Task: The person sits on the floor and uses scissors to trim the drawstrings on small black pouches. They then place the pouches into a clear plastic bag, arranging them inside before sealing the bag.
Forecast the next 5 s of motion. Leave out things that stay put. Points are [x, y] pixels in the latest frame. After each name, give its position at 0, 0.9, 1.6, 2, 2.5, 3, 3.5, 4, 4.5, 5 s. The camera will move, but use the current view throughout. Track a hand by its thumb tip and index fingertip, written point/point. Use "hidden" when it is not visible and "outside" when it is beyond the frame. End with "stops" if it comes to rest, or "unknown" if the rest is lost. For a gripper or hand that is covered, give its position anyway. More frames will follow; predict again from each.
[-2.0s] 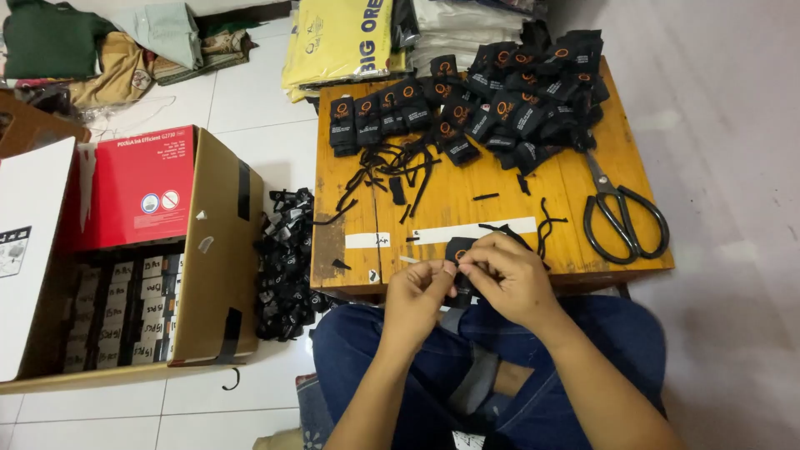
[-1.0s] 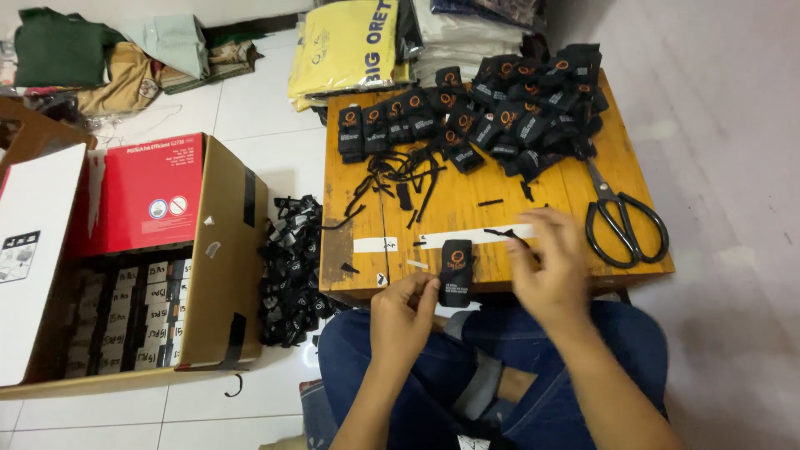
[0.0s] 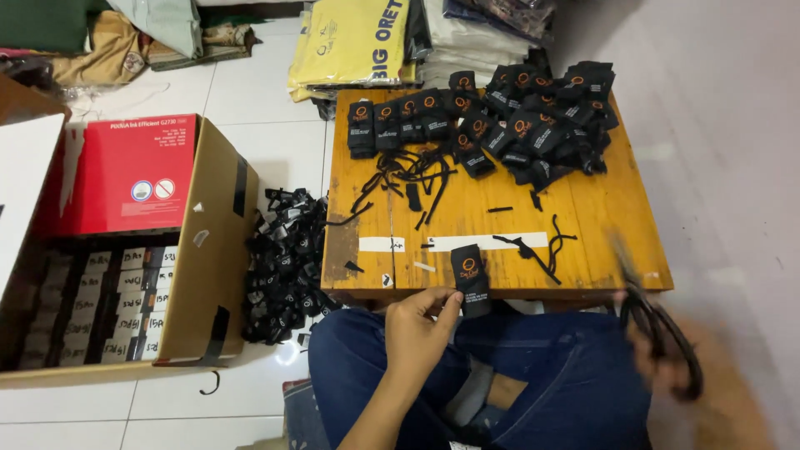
black pouch with orange logo: [470, 280] [471, 276] [470, 276] [471, 275] [463, 270] [464, 278] [460, 274] [419, 253] [403, 243] [306, 272]
black-handled scissors: [648, 315] [521, 353] [516, 349] [532, 342] [541, 330] [537, 331] [519, 335] [549, 311] [571, 303] [582, 282]
left hand: [459, 296]/[461, 297] [459, 295]/[466, 298] [457, 291]/[465, 302] [442, 286]/[450, 293] [469, 277]/[467, 269] [462, 281]/[462, 278] [459, 278]/[459, 273] [418, 260]/[416, 251] [397, 246]/[399, 241] [299, 279]/[294, 271]
right hand: [666, 317]/[626, 301] [581, 390]/[496, 349] [555, 379]/[482, 343] [540, 365]/[502, 342] [583, 350]/[506, 330] [585, 351]/[505, 336] [516, 356]/[494, 335] [542, 322]/[518, 305] [559, 314]/[539, 293] [565, 299]/[591, 298]

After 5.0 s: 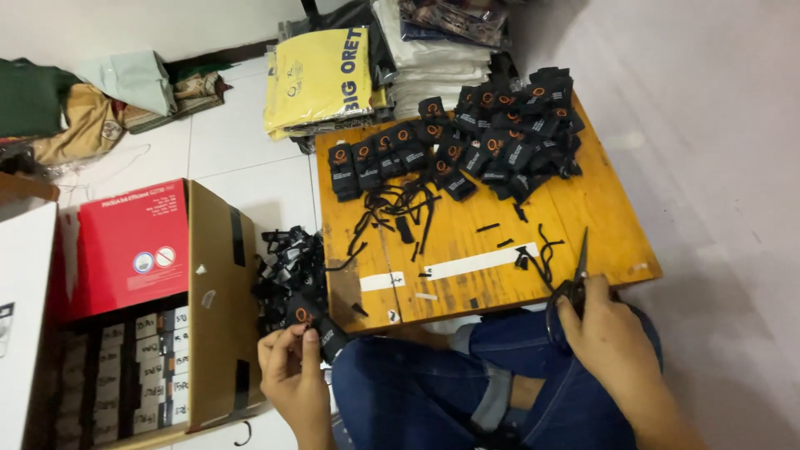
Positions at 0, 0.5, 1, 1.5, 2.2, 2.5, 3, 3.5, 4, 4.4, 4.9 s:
black pouch with orange logo: [315, 325] [339, 328] [335, 332] [346, 313] [330, 331] [333, 341] [341, 339] [339, 335] [335, 330] [344, 314] [387, 262]
black-handled scissors: [575, 288] [451, 278] [521, 263] [454, 250] [548, 249] stops
bunch of black string offcuts: [394, 211] [394, 211] [394, 211] [394, 211] [376, 222] [379, 236] [360, 250] [411, 262] [448, 274] [431, 284] hidden
small cluster of black string offcuts: [536, 257] [435, 256] [417, 252] [417, 252] hidden hidden hidden hidden hidden hidden hidden
left hand: [310, 334]/[304, 327] [333, 337]/[334, 330] [330, 340]/[331, 332] [339, 321]/[341, 312] [325, 340]/[327, 334] [327, 351]/[328, 343] [336, 348]/[336, 340] [333, 343]/[333, 338] [323, 340]/[332, 334] [332, 323]/[336, 318] [383, 265]/[382, 263]
right hand: [563, 305]/[587, 299] [451, 298]/[456, 267] [513, 280]/[535, 271] [445, 259]/[448, 223] [365, 272]/[365, 212] [420, 275]/[385, 261] [327, 277]/[309, 235] [391, 277]/[385, 229] [388, 287]/[357, 266] [428, 344]/[400, 284] [443, 352]/[430, 341]

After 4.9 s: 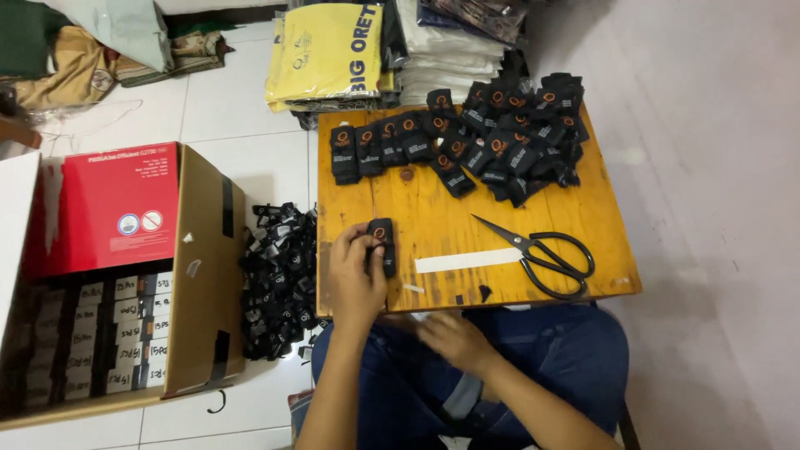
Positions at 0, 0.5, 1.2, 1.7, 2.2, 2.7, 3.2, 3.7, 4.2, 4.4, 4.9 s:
black pouch with orange logo: [381, 246] [392, 250] [432, 243] [454, 229] [406, 261] [409, 253] [439, 243] [458, 238] [382, 272] stops
clear plastic bag: hidden hidden hidden hidden hidden hidden hidden hidden [586, 376] [528, 363] [476, 321]
left hand: [377, 249]/[376, 246] [382, 252]/[379, 249] [385, 244]/[382, 227] [397, 234]/[394, 221] [365, 268]/[355, 250] [368, 256]/[356, 242] [389, 248]/[381, 233] [398, 242]/[393, 233] [531, 398]/[509, 321] [477, 424]/[488, 339] [400, 341]/[418, 334]
right hand: [425, 339]/[413, 327] [437, 320]/[436, 317] [595, 312]/[588, 301] [589, 236]/[585, 234] [570, 275]/[569, 270] [548, 292]/[549, 296] [555, 293]/[555, 295] [615, 306]/[610, 311] [654, 315]/[640, 329] [583, 268]/[578, 280] [569, 303]/[557, 272]

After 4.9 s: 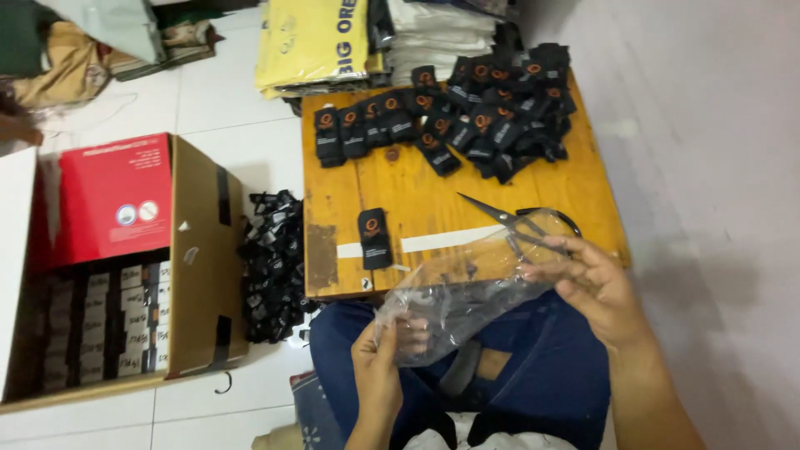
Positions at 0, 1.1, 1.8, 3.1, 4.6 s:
clear plastic bag: [465, 297] [453, 319] [453, 276] [462, 289] [429, 327]
left hand: [390, 318]/[410, 311] [333, 313]/[334, 285] [365, 314]/[359, 297] [382, 338]/[375, 319] [327, 325]/[325, 328]
right hand: [556, 277]/[546, 247] [561, 265]/[551, 260] [545, 300]/[563, 225] [559, 276]/[554, 274] [542, 305]/[539, 309]

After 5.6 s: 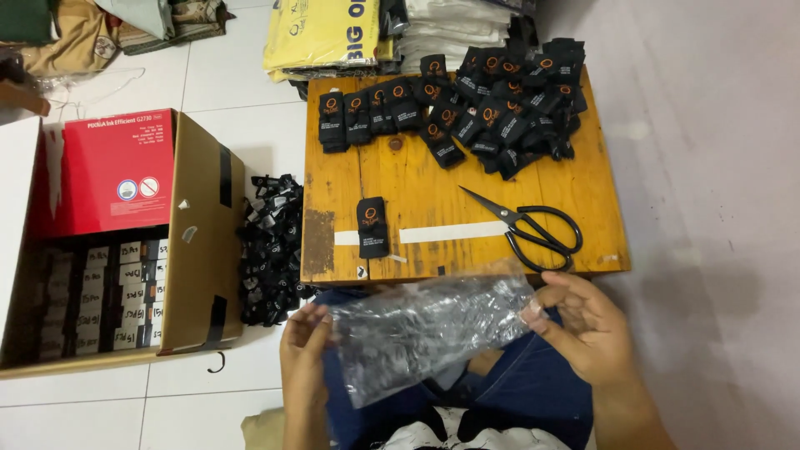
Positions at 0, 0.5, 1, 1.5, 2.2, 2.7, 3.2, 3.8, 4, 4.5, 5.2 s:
clear plastic bag: [428, 331] [478, 350] [478, 363] [478, 364] [454, 327] [477, 321] [488, 322] [452, 348] [443, 350] [443, 353] [460, 358]
left hand: [325, 319]/[311, 308] [479, 357]/[504, 337] [471, 339]/[471, 348] [468, 332]/[468, 344] [494, 351]/[489, 343] [495, 346]/[486, 344] [492, 341]/[482, 349] [461, 337]/[460, 290] [479, 352]/[473, 315] [472, 348]/[466, 330] [486, 346]/[484, 341]
right hand: [531, 326]/[544, 277] [506, 365]/[522, 291] [512, 364]/[517, 303] [510, 361]/[505, 312] [495, 348]/[486, 341] [494, 355]/[488, 341] [493, 353]/[489, 344] [513, 354]/[505, 352] [515, 351]/[505, 352] [529, 349]/[519, 351] [501, 350]/[493, 342]

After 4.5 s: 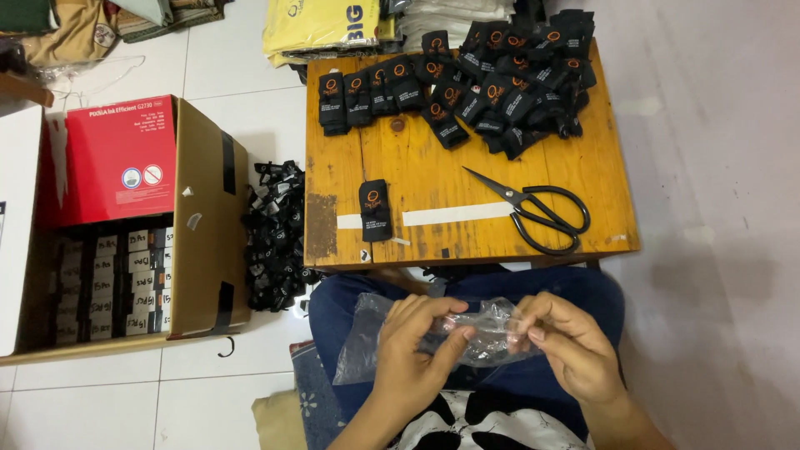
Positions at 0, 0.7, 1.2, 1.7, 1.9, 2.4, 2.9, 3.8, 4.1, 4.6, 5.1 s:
clear plastic bag: [444, 335] [460, 339] [476, 358] [476, 364] [476, 365] [471, 374] [472, 375] [442, 332] [460, 332] [470, 343] [476, 338]
left hand: [473, 329]/[466, 312] [486, 327]/[485, 322] [478, 320]/[486, 333] [481, 328]/[485, 347] [483, 332]/[485, 349] [480, 335]/[475, 358] [481, 328]/[484, 350] [414, 310]/[411, 335] [419, 314]/[424, 331] [415, 329]/[426, 333] [423, 344]/[430, 346]
right hand: [531, 330]/[521, 332] [503, 331]/[494, 323] [499, 329]/[486, 323] [506, 325]/[493, 333] [510, 329]/[495, 337] [514, 336]/[496, 348] [490, 338]/[490, 340] [604, 328]/[593, 323] [603, 268]/[614, 271] [600, 259]/[606, 262] [616, 246]/[638, 252]

